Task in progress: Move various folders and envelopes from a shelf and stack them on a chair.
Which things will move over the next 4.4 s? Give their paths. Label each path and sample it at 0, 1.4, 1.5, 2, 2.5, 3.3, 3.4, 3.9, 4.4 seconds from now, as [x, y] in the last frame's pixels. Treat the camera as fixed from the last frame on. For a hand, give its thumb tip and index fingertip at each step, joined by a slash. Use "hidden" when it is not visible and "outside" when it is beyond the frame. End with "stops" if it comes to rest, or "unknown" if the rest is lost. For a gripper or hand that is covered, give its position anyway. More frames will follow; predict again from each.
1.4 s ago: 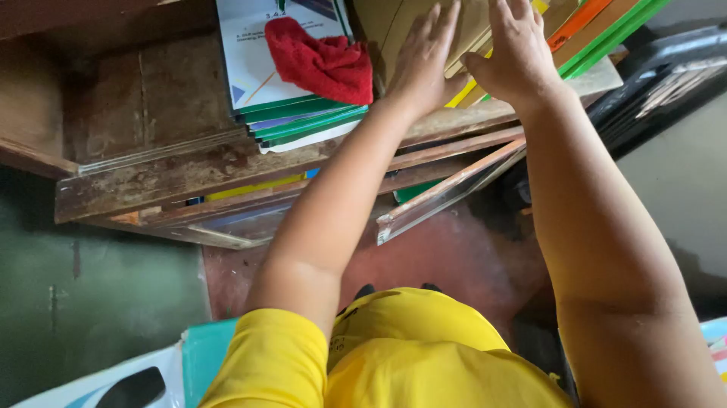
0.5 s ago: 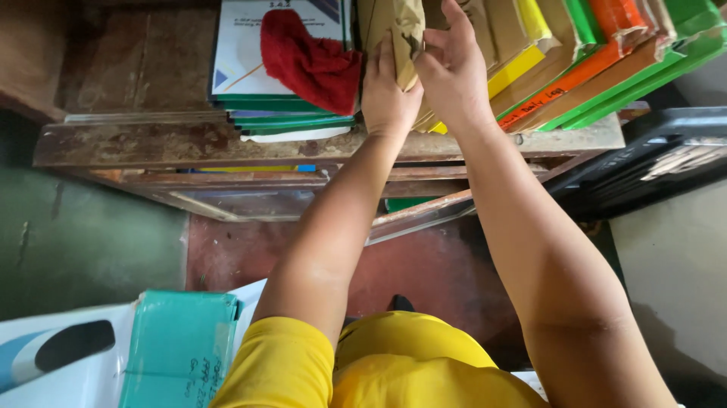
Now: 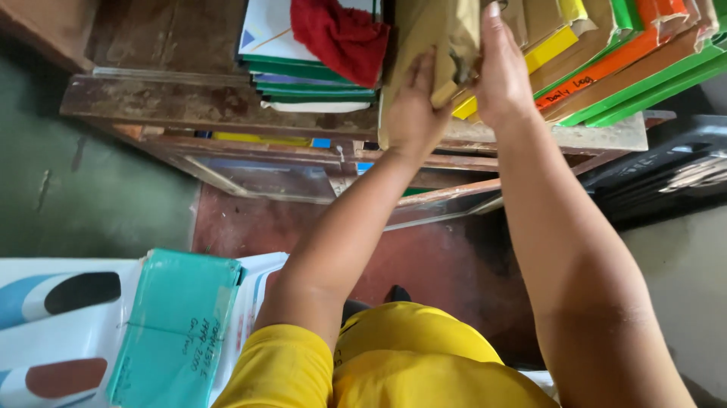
plain brown envelope with elastic cord: [432, 62] [485, 138] [480, 141] [497, 141] [475, 184] [198, 319] [184, 332] [182, 340] [165, 340]
left hand: [445, 102]/[427, 47] [402, 60]/[381, 50] [407, 51]/[391, 68] [409, 54]/[390, 77] [322, 170]/[327, 172] outside outside outside outside
right hand: [500, 10]/[477, 7] [488, 240]/[499, 223] [485, 244]/[495, 224] [528, 240]/[531, 234] [597, 219]/[596, 205] [258, 239]/[257, 237] [230, 251]/[234, 248] [176, 286]/[203, 273] [163, 290]/[180, 270]

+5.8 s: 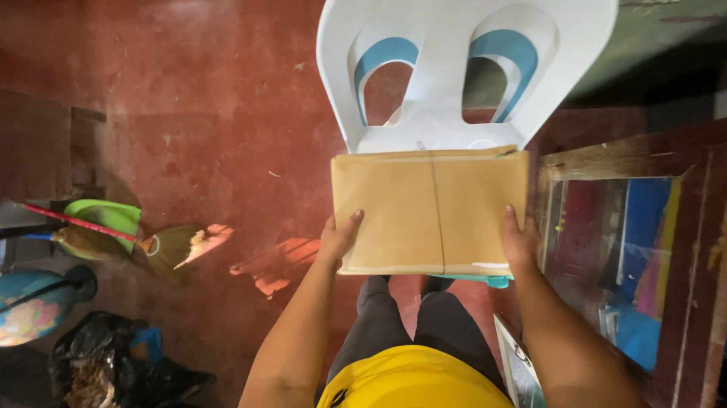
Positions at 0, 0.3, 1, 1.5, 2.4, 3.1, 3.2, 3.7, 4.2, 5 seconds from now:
plain brown envelope with elastic cord: [432, 212] [439, 211] [427, 210] [438, 212] [437, 245] [450, 225] stops
left hand: [366, 207]/[347, 211] [374, 206]/[353, 206] [363, 212]/[346, 209] [372, 213]/[338, 201] [444, 262]/[439, 214] outside outside outside outside outside
right hand: [508, 204]/[524, 212] [514, 209]/[528, 220] [504, 201]/[521, 208] [521, 207]/[534, 213] [555, 297]/[581, 280] outside outside outside outside outside

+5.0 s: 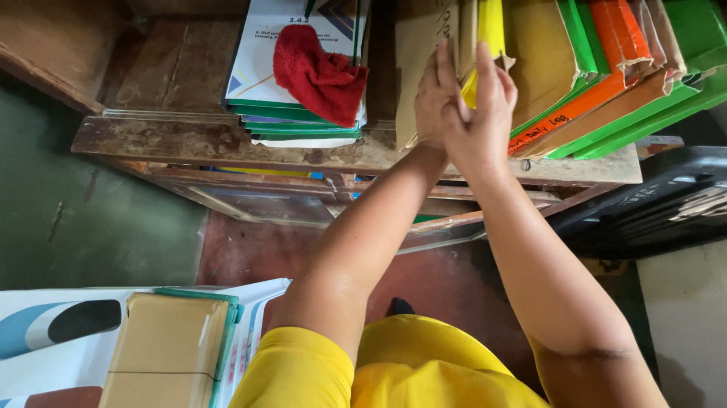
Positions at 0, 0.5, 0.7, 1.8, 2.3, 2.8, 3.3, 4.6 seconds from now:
brown and yellow envelope bundle marked 1992-1998: [449, 57] [434, 48] [428, 45] [426, 58] [468, 105] [525, 165] [529, 185] [457, 153]
left hand: [472, 79]/[443, 42] [451, 89]/[405, 40] [439, 84]/[391, 38] [431, 114]/[405, 58] [418, 111]/[412, 91] [456, 82]/[427, 53] [475, 67]/[462, 72] [222, 175]/[281, 175]
right hand: [460, 108]/[481, 49] [462, 115]/[465, 79] [446, 123]/[458, 86] [405, 142]/[425, 118] [445, 188]/[457, 179] [524, 262]/[525, 267] [535, 284]/[538, 280] [610, 190]/[594, 179]

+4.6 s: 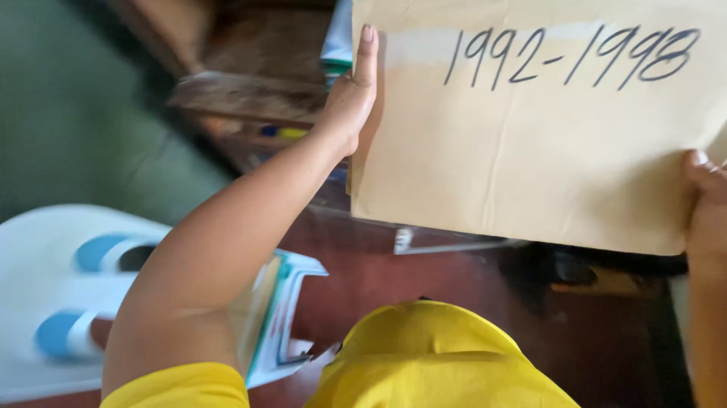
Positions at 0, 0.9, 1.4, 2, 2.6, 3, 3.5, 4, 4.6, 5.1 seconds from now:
brown and yellow envelope bundle marked 1992-1998: [534, 119] [130, 212] [162, 294] [208, 305] [184, 280] [184, 281] [182, 288] [177, 294] stops
left hand: [370, 39]/[385, 86] outside [72, 377]/[74, 393] [121, 369]/[128, 383] [111, 336]/[117, 352] [107, 333]/[109, 352] [110, 333]/[95, 358] [179, 226]/[142, 211] [366, 177]/[362, 140] [515, 168]/[530, 122]
right hand: [697, 161]/[677, 155] [193, 129]/[191, 123] [166, 238]/[179, 240] [191, 252]/[211, 248] [174, 233]/[189, 227] [172, 234]/[190, 229] [175, 239]/[181, 219] [198, 220]/[184, 202] [376, 187]/[375, 151] [539, 166]/[578, 131]

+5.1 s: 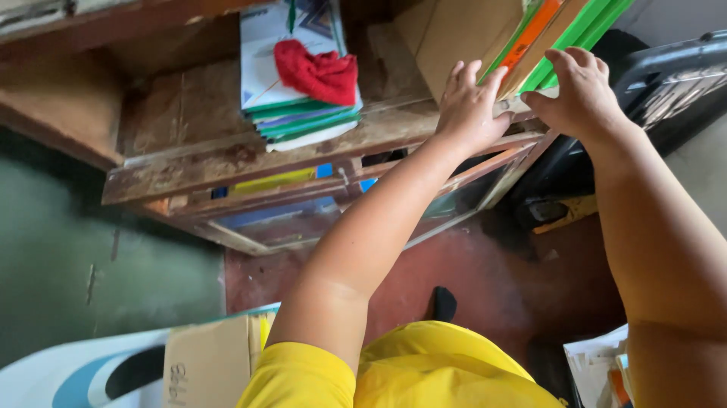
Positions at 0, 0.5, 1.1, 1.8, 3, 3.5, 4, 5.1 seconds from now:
brown envelope with handwritten name: [466, 40] [457, 34] [441, 33] [453, 42] [566, 142] [357, 218] [203, 378] outside
left hand: [506, 115]/[502, 66] [516, 75]/[487, 25] [480, 67]/[459, 34] [521, 85]/[478, 47] [428, 103]/[426, 118] [254, 301]/[268, 303] outside outside
right hand: [531, 102]/[552, 55] [541, 44]/outside [506, 63]/[504, 15] [449, 126]/[459, 101] unknown

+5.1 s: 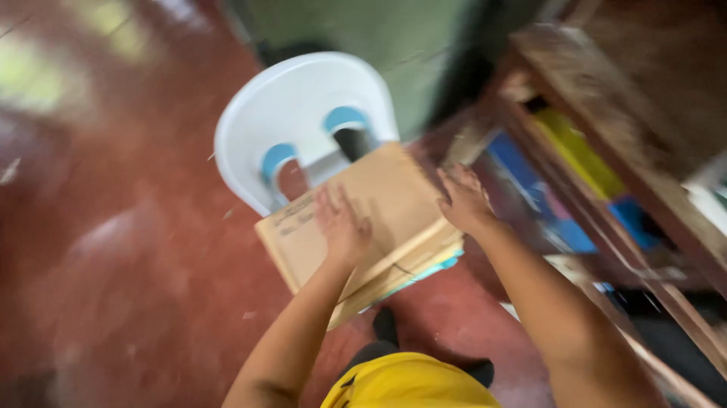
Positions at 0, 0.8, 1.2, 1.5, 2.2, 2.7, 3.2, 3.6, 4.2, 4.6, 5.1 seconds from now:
brown envelope with handwritten name: [352, 227] [489, 234] stops
green envelope with elastic cord: outside outside outside outside outside outside outside outside [516, 211] [330, 169] [310, 181]
left hand: [369, 222]/[340, 187] outside outside outside outside outside outside outside [375, 246]/[381, 246] [232, 206]/[224, 189] [224, 196]/[213, 190]
right hand: [441, 200]/[441, 168] outside outside outside outside outside outside outside [671, 196]/[675, 183] [426, 127]/[436, 118] [374, 148]/[384, 138]

